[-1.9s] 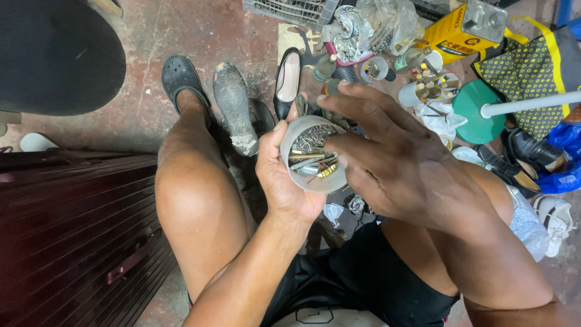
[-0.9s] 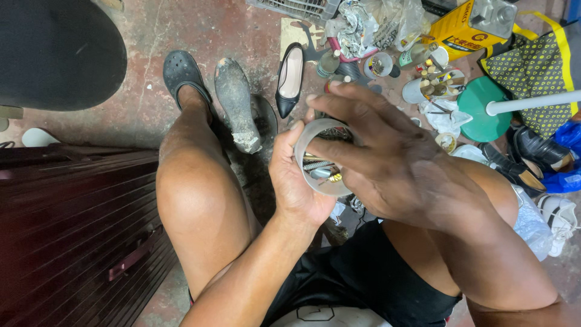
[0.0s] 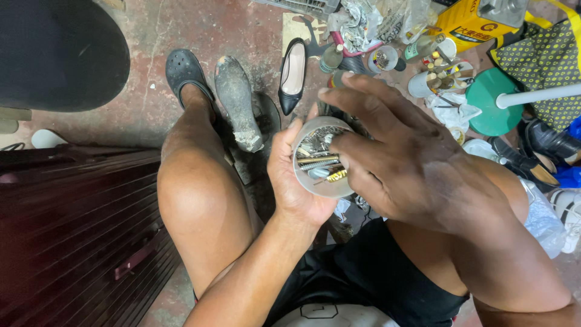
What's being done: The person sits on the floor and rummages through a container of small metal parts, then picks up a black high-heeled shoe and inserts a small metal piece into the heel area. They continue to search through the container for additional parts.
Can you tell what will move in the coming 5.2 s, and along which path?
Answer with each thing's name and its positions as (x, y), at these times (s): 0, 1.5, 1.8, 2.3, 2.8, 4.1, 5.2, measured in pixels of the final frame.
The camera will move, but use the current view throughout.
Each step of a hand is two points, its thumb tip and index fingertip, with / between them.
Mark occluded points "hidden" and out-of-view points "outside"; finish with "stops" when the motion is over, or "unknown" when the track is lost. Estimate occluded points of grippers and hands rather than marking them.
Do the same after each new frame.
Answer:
small dark heel tip: (322, 108) (317, 107) (318, 108) hidden hidden (310, 108) (309, 107)
left hand: (293, 122)/(320, 109) (293, 125)/(323, 102) (292, 125)/(323, 104) (295, 126)/(324, 109) (294, 125)/(326, 108) (287, 126)/(313, 100) (287, 125)/(315, 98)
right hand: (351, 161)/(340, 147) (344, 156)/(343, 144) (347, 157)/(345, 147) (346, 159)/(331, 132) (350, 165)/(332, 136) (348, 164)/(331, 134) (360, 161)/(348, 144)

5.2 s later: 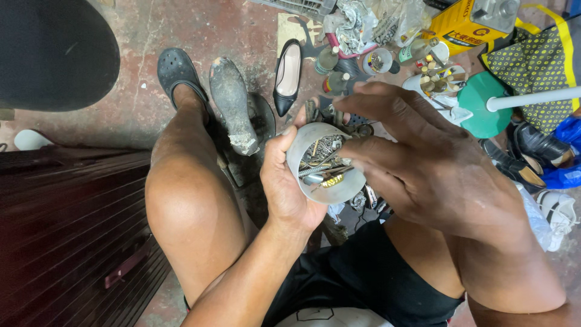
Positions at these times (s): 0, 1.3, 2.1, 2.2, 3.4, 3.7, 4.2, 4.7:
left hand: (287, 128)/(315, 101) (288, 129)/(310, 92) (288, 130)/(311, 94) (288, 132)/(311, 96) (287, 136)/(319, 90) (286, 129)/(321, 89) (286, 130)/(312, 97) (289, 129)/(316, 100)
right hand: (363, 167)/(351, 150) (360, 172)/(349, 153) (352, 163)/(342, 150) (355, 165)/(338, 151) (361, 189)/(371, 170) (367, 192)/(370, 170) (366, 177)/(352, 156) (342, 175)/(333, 142)

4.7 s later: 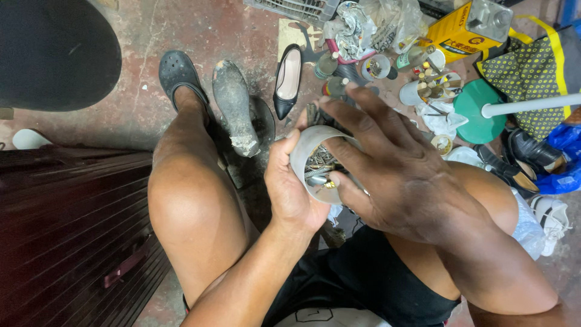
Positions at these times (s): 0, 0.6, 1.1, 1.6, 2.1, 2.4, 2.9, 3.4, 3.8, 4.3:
left hand: (289, 133)/(315, 105) (285, 133)/(314, 106) (288, 135)/(316, 104) (293, 133)/(318, 101) (291, 132)/(320, 100) (287, 132)/(314, 102) (287, 133)/(314, 101) (285, 133)/(312, 100) (289, 133)/(310, 98) (283, 129)/(306, 96)
right hand: (341, 177)/(332, 145) (361, 184)/(349, 159) (365, 177)/(372, 160) (329, 188)/(336, 157) (336, 155)/(341, 151) (331, 157)/(337, 149) (327, 176)/(333, 168) (328, 192)/(330, 170) (331, 191)/(332, 170) (326, 187)/(323, 156)

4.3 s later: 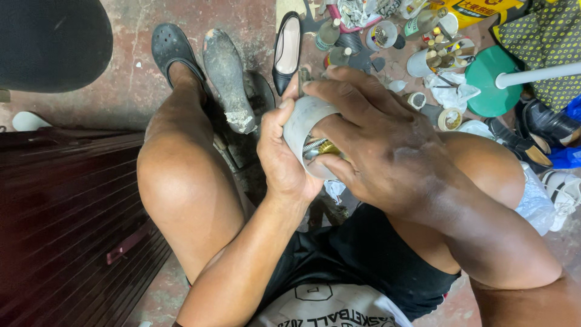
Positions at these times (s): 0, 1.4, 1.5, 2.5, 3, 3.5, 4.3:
translucent plastic cup of nails and metal parts: (316, 137) (315, 141) (314, 140) (318, 142) (324, 149) (322, 144) (320, 137)
small dark heel tip: (303, 78) (305, 79) (304, 79) (311, 84) (319, 89) (310, 89) (312, 85)
left hand: (282, 103)/(306, 67) (279, 103)/(307, 73) (280, 104)/(308, 80) (281, 104)/(310, 80) (287, 109)/(316, 86) (283, 106)/(311, 78) (282, 102)/(311, 82)
right hand: (327, 164)/(324, 130) (326, 148)/(318, 129) (328, 146)/(317, 124) (327, 156)/(329, 125) (326, 144)/(339, 133) (332, 150)/(340, 124) (332, 141)/(354, 118)

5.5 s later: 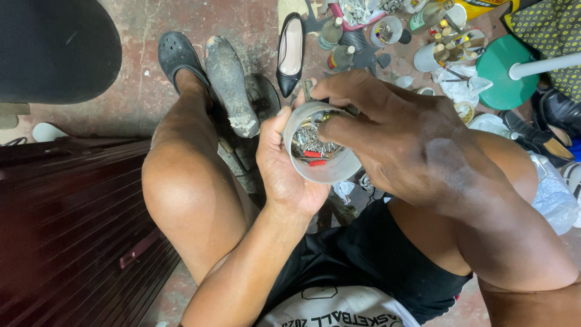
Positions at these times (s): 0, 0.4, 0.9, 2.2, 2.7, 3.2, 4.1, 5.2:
translucent plastic cup of nails and metal parts: (320, 143) (316, 140) (314, 141) (314, 141) (314, 138) (314, 138) (311, 142) (305, 145)
small dark heel tip: (308, 91) (299, 89) (298, 90) (296, 91) (294, 90) (294, 89) hidden hidden
small metal pin: hidden hidden hidden hidden hidden hidden (386, 117) (365, 130)
left hand: (280, 111)/(308, 91) (275, 110)/(299, 88) (273, 108)/(299, 88) (272, 111)/(295, 90) (274, 112)/(297, 79) (272, 108)/(295, 84) (273, 116)/(301, 99) (267, 118)/(298, 84)
right hand: (351, 137)/(331, 128) (353, 152)/(328, 145) (347, 143)/(319, 125) (349, 144)/(325, 125) (341, 142)/(337, 132) (328, 143)/(331, 141) (401, 103)/(379, 105) (387, 122)/(376, 117)

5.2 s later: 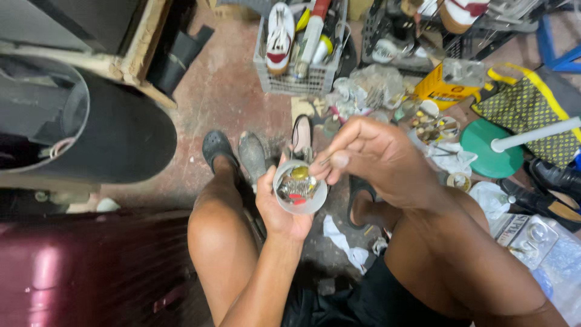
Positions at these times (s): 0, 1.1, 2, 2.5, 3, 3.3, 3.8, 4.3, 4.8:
small metal pin: (325, 162) (308, 163) hidden hidden hidden hidden hidden hidden hidden
left hand: (269, 166)/(292, 143) (265, 164)/(289, 146) (270, 167)/(291, 152) (271, 167)/(290, 154) (269, 166)/(289, 145) (263, 166)/(286, 141) (265, 166)/(286, 141) stops
right hand: (337, 155)/(332, 153) (328, 161)/(321, 155) (314, 197)/(292, 200) (315, 196)/(296, 179) (325, 195)/(310, 192) (321, 195)/(298, 179) (323, 201)/(305, 193) (322, 203)/(299, 190) (319, 208)/(296, 202)

